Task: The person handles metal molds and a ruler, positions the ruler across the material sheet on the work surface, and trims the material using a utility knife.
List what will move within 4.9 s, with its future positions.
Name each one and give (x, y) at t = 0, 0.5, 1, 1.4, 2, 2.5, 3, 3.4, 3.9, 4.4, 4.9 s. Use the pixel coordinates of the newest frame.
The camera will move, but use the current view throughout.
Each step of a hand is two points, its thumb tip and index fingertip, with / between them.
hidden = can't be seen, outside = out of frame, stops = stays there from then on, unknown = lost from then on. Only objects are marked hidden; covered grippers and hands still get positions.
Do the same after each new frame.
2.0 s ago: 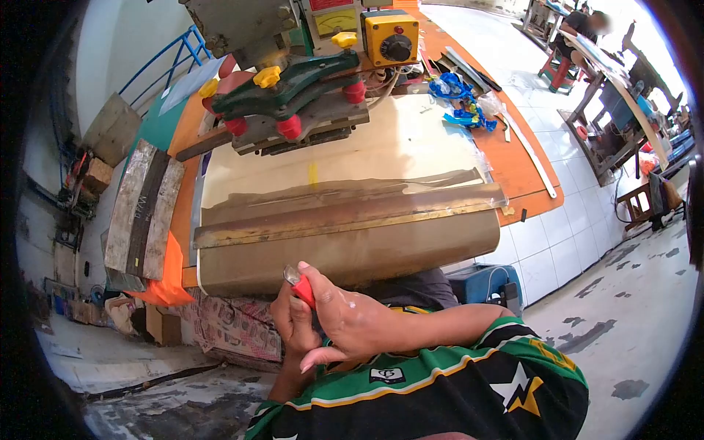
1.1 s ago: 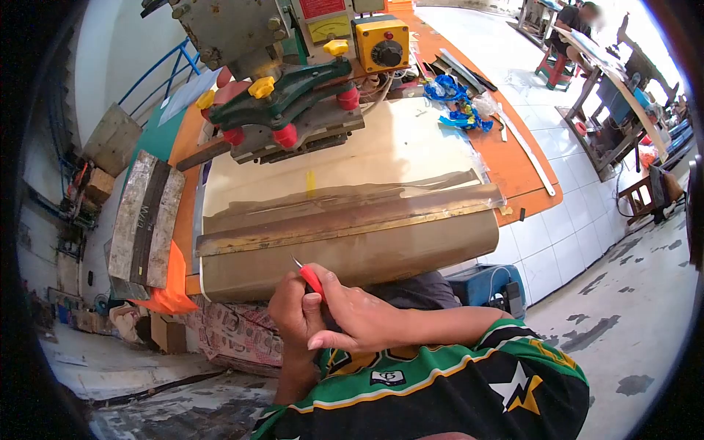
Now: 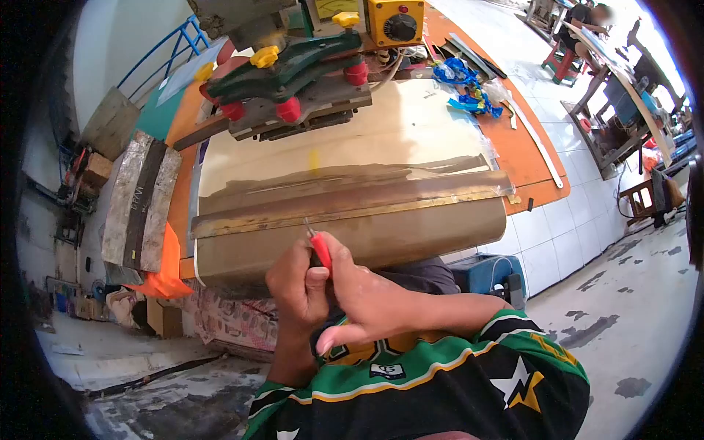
red utility knife: (321, 250) (324, 238) (313, 258) (323, 240) (316, 257) (310, 263) (266, 264) (272, 258) (308, 264) (311, 264) (317, 261)
short dark metal mold: (455, 55) (455, 55) (455, 55) (455, 55) (455, 55) (455, 55) (455, 55) (455, 55) (459, 55) (467, 55) (497, 43)
left hand: (321, 261)/(320, 255) (329, 249)/(318, 233) (295, 264)/(321, 253) (333, 256)/(319, 242) (304, 268)/(322, 254) (309, 279)/(308, 250) (246, 263)/(268, 250) (250, 263)/(284, 259) (296, 265)/(316, 264) (303, 272)/(322, 266) (310, 267)/(330, 267)
right hand: (317, 348)/(324, 233) (318, 298)/(323, 218) (304, 352)/(327, 234) (317, 309)/(319, 231) (302, 345)/(325, 234) (314, 302)/(307, 231) (371, 261)/(363, 212) (492, 68)/(496, 63) (475, 67)/(484, 68) (476, 60)/(487, 67) (508, 60)/(499, 59)

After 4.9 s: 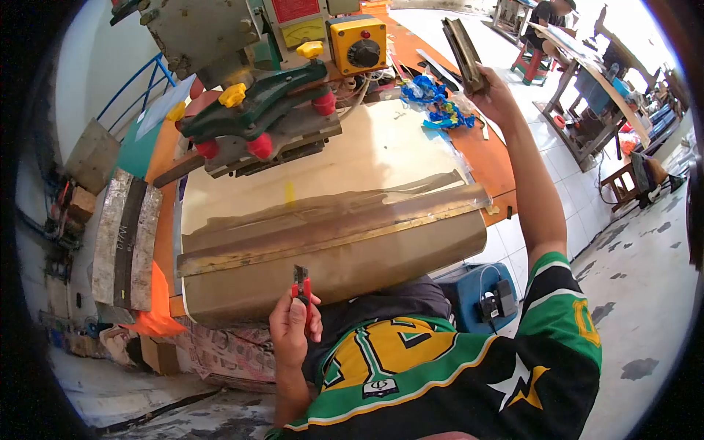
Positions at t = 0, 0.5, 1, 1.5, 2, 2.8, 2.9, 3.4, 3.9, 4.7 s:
red utility knife: (301, 294) (310, 291) (305, 278) (319, 279) (307, 270) (312, 262) (306, 254) (312, 241) (300, 257) (293, 251)
short dark metal mold: (463, 55) (460, 115) (386, 221) (378, 218) (366, 269) (364, 314) (354, 270) (355, 273) (439, 231) (451, 256)
left hand: (295, 300)/(315, 298) (304, 299)/(321, 298) (297, 289)/(317, 293) (314, 290)/(326, 301) (272, 280)/(316, 251) (291, 274)/(324, 271) (282, 275)/(315, 267) (288, 269)/(319, 265) (304, 269)/(299, 253) (300, 268)/(294, 258)
right hand: (474, 71)/(466, 72) (482, 174)/(456, 123) (383, 284)/(371, 237) (371, 273)/(372, 229) (370, 288)/(367, 248) (371, 290)/(363, 267) (378, 274)/(369, 245) (382, 277)/(370, 244) (393, 280)/(389, 250) (399, 295)/(399, 253)

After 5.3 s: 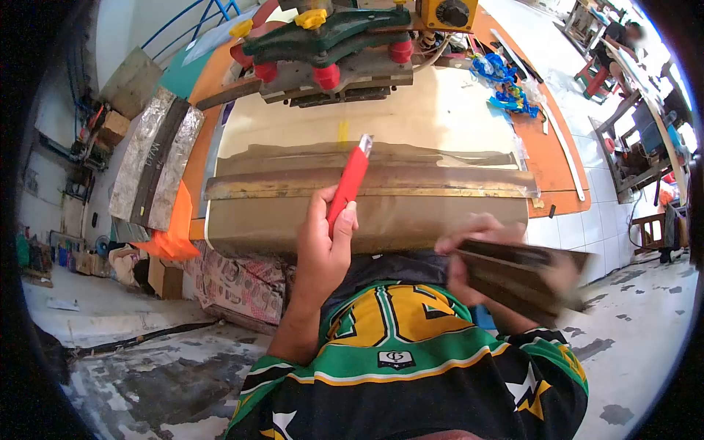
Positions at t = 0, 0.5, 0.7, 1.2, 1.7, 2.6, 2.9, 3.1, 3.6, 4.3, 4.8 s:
red utility knife: (350, 184) (348, 187) (362, 191) (367, 214) (363, 203) (363, 194) (363, 192) (365, 193) (367, 191) (356, 190) (117, 216)
short dark metal mold: (521, 279) (533, 283) (414, 212) (440, 207) (430, 195) (421, 200) (428, 198) (415, 209) (405, 224) (425, 211) (480, 191)
left hand: (350, 208)/(347, 196) (349, 211)/(348, 198) (356, 217)/(353, 201) (354, 222)/(350, 212) (361, 223)/(353, 211) (346, 209)/(364, 189) (347, 206)/(357, 182) (352, 204)/(358, 179) (351, 203)/(359, 181) (341, 208)/(363, 219) (115, 213)/(126, 213)
right hand: (439, 260)/(454, 230) (463, 273)/(494, 241) (421, 260)/(441, 220) (433, 243)/(443, 205) (432, 242)/(449, 200) (425, 259)/(416, 223) (426, 253)/(421, 210) (424, 259)/(427, 212) (420, 268)/(436, 228) (426, 263)/(431, 202) (468, 242)/(462, 219)

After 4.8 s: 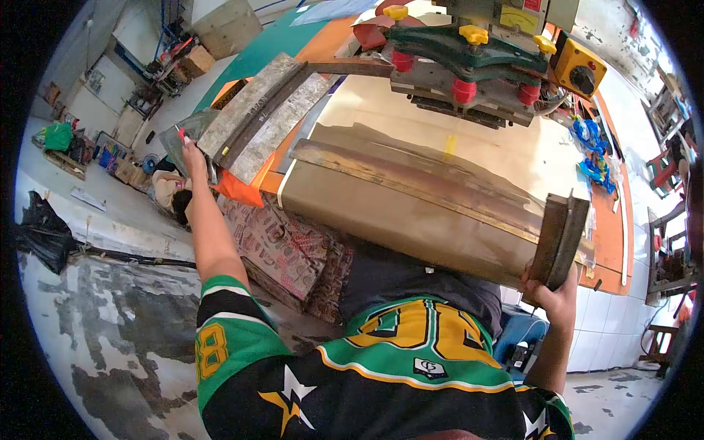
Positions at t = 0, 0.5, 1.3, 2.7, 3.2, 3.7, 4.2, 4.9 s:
red utility knife: (185, 140) (184, 143) (178, 156) (189, 148) (202, 152) (289, 173) (324, 187) (356, 200)
short dark metal mold: (558, 244) (564, 235) (598, 248) (587, 245) (599, 238) (616, 178) (627, 201) (612, 190)
large gray metal mold with dark center rib: (262, 114) (264, 115) (268, 115) (277, 111) stops
left hand: (185, 137)/(195, 141) (185, 141)/(189, 146) (180, 156)/(186, 156) (191, 146)/(198, 147) (192, 155)/(211, 142) (284, 170)/(295, 164) (319, 183)/(330, 179) (350, 191)/(363, 187)
right hand: (533, 286)/(535, 264) (543, 269)/(545, 256) (578, 265)/(579, 257) (568, 264)/(570, 254) (590, 255)/(587, 246) (617, 196)/(629, 197) (626, 210)/(635, 215) (611, 209)/(625, 204)

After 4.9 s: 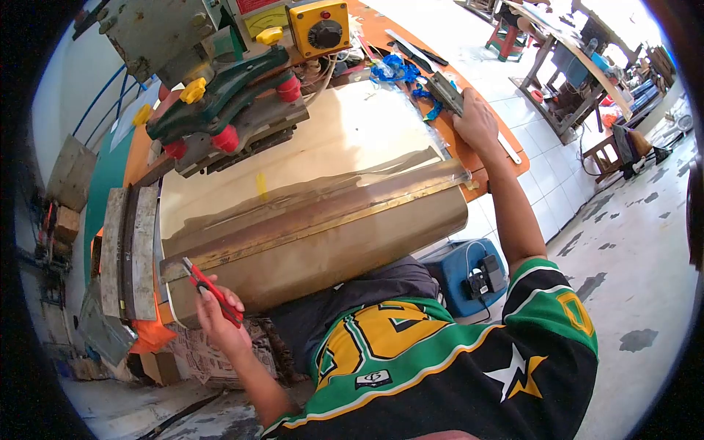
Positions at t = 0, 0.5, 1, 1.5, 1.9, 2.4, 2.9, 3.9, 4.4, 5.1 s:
red utility knife: (213, 293) (252, 234) (294, 229) (307, 224) (307, 203) (305, 207) (302, 202) stops
short dark metal mold: (448, 97) (451, 99) (459, 111) stops
left hand: (202, 291)/(212, 277) (253, 248)/(274, 236) (294, 245)/(305, 224) (304, 240)/(314, 227) (288, 215)/(293, 214) (288, 212)/(295, 217) (290, 215)/(302, 224) stops
right hand: (454, 115)/(466, 99) (440, 108)/(456, 86) (301, 225)/(281, 241) (310, 204)/(284, 225) (306, 191)/(295, 200) (304, 199)/(291, 210) (303, 199)/(304, 210) (300, 208)/(305, 219) stops

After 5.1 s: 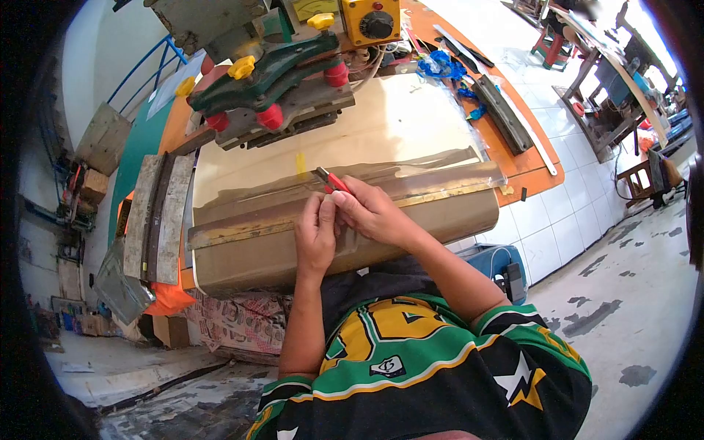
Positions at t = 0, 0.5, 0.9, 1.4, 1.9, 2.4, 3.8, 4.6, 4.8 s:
red utility knife: (338, 188) (337, 187) (337, 188) (336, 189) (332, 200) (338, 183) (325, 192) stops
left hand: (328, 197)/(336, 208) (328, 197)/(337, 209) (331, 197)/(336, 209) (336, 199)/(332, 211) (348, 205)/(329, 205) (340, 182)/(329, 196) (332, 196)/(323, 197) stops
right hand: (336, 195)/(340, 203) (334, 195)/(339, 204) (340, 190)/(343, 205) (342, 192)/(340, 205) (340, 228)/(320, 184) (335, 244)/(340, 162) (328, 246)/(321, 184) (329, 244)/(321, 180) (327, 263)/(324, 177)

